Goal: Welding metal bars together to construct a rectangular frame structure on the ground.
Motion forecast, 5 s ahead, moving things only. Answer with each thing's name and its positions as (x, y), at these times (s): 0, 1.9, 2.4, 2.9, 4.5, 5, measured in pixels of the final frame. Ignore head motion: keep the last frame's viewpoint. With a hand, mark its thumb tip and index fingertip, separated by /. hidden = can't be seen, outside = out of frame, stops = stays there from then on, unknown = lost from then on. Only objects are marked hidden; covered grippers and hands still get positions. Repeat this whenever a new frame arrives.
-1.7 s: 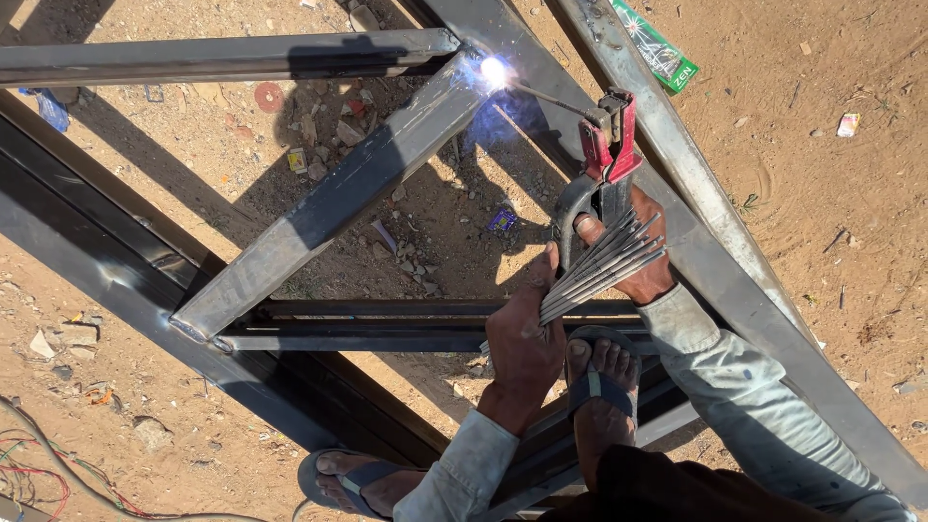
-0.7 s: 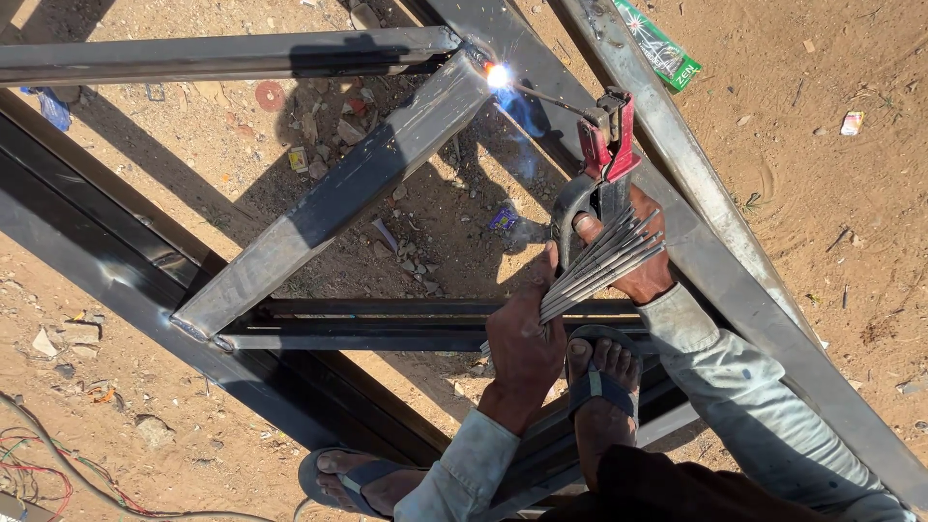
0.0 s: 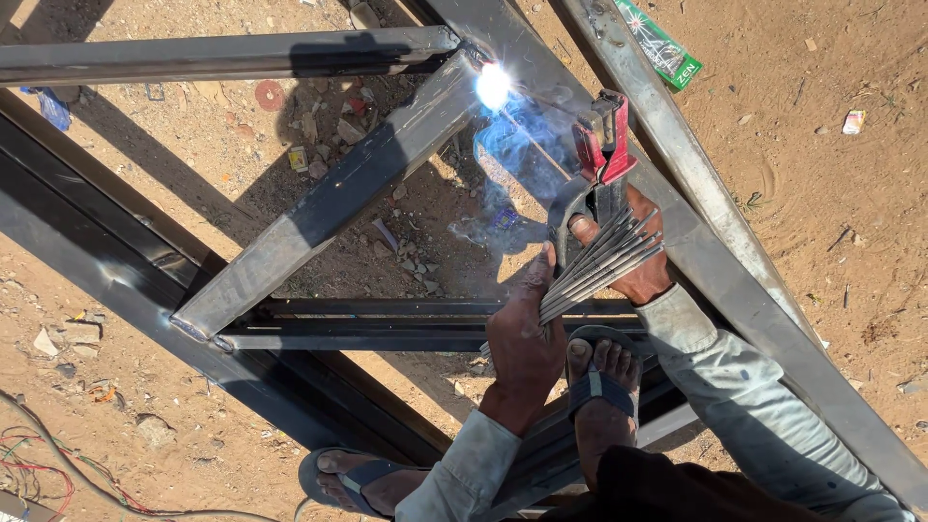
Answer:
red and black electrode holder: (608, 178) (587, 15) outside (321, 56) (238, 195) (361, 351)
bundle of welding rods: (583, 277) outside hidden hidden outside outside
left hand: (553, 292)/(545, 245) outside unknown
right hand: (569, 224)/(586, 180) (562, 61)/(608, 77) outside (348, 135)/(370, 90) (262, 280)/(272, 199) (341, 392)/(369, 369)

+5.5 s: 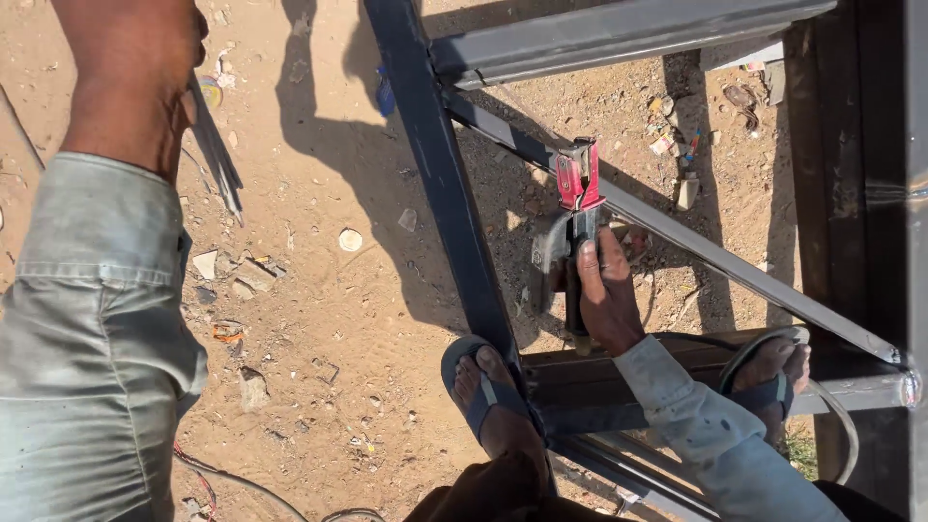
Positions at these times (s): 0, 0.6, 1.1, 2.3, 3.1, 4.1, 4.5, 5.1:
red and black electrode holder: (581, 222) (574, 181) (568, 166) (551, 139) (538, 135) stops
bundle of welding rods: (210, 142) (242, 171) (256, 185) (266, 189) (261, 193) (267, 192) (272, 192) (274, 198)
left hand: outside (273, 170)/(265, 188) (281, 191)/(279, 191) (281, 210)/(286, 193) (270, 219)/(281, 198) (270, 224)/(284, 198) (299, 205)/(282, 219) (302, 211)/(283, 225)
right hand: (584, 242)/(576, 247) (580, 214)/(588, 185) (581, 184)/(595, 176) (563, 153)/(563, 159) (551, 154)/(558, 153) stops

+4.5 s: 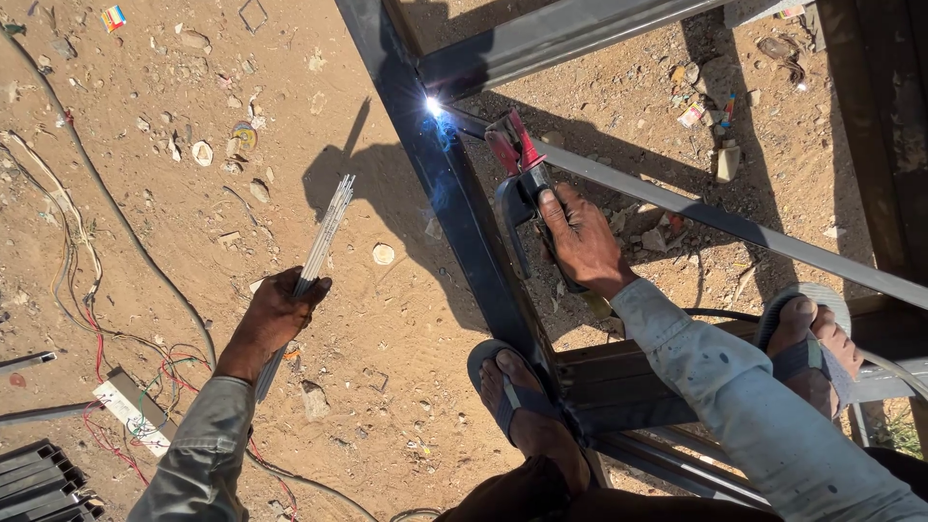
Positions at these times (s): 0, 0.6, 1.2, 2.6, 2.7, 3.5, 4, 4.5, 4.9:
right hand: (546, 203)/(561, 190) (545, 201)/(560, 188) (542, 202)/(555, 188) (537, 200)/(543, 194) (537, 198)/(544, 193) (537, 196)/(542, 197) (543, 200)/(553, 190) (537, 203)/(549, 196) (535, 207)/(553, 190)

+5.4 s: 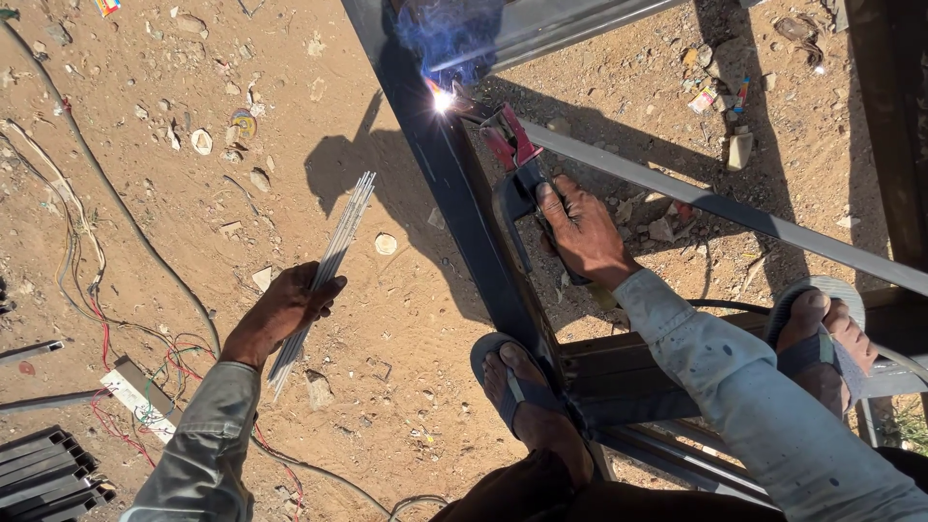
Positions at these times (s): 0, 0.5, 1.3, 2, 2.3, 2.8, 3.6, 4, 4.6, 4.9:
red and black electrode holder: (529, 174) (534, 175) (526, 130) (517, 140) (514, 143) (512, 136) stops
bundle of welding rods: (323, 277) (327, 282) (355, 279) (339, 302) stops
left hand: (347, 279)/(331, 297) (348, 283)/(333, 301) (366, 297)/(354, 302) (359, 310)/(342, 327) stops
right hand: (543, 195)/(557, 182) (545, 202)/(561, 179) (535, 150)/(532, 171) (529, 164)/(533, 178) (526, 169)/(527, 176) (524, 165)/(526, 171) (527, 159)/(524, 171) stops

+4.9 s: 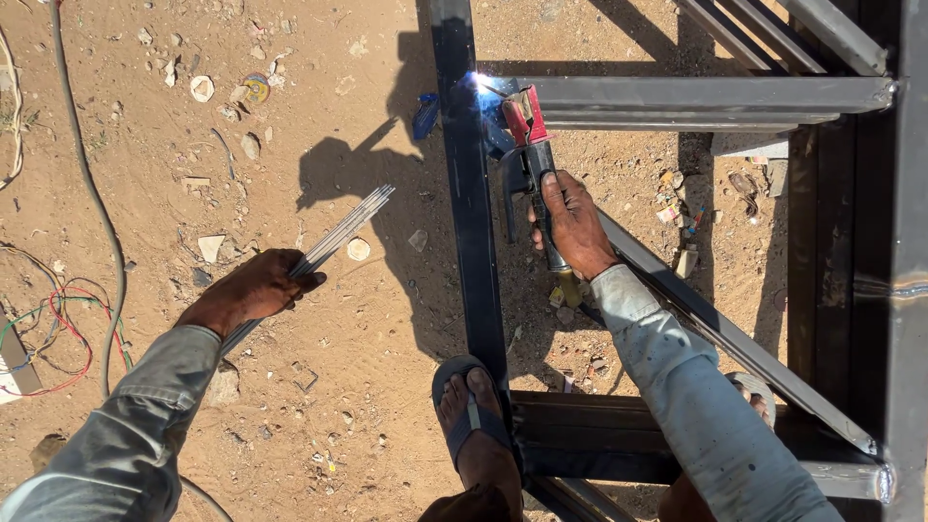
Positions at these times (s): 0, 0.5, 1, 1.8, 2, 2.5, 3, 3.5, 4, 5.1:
right hand: (546, 176)/(535, 195) (543, 178)/(536, 200) (556, 177)/(537, 193) (537, 175)/(525, 187) (537, 176)/(524, 182) (537, 177)/(525, 185) (535, 178)/(524, 190) (546, 180)/(531, 197) (524, 178)/(518, 195) (523, 177)/(513, 195)

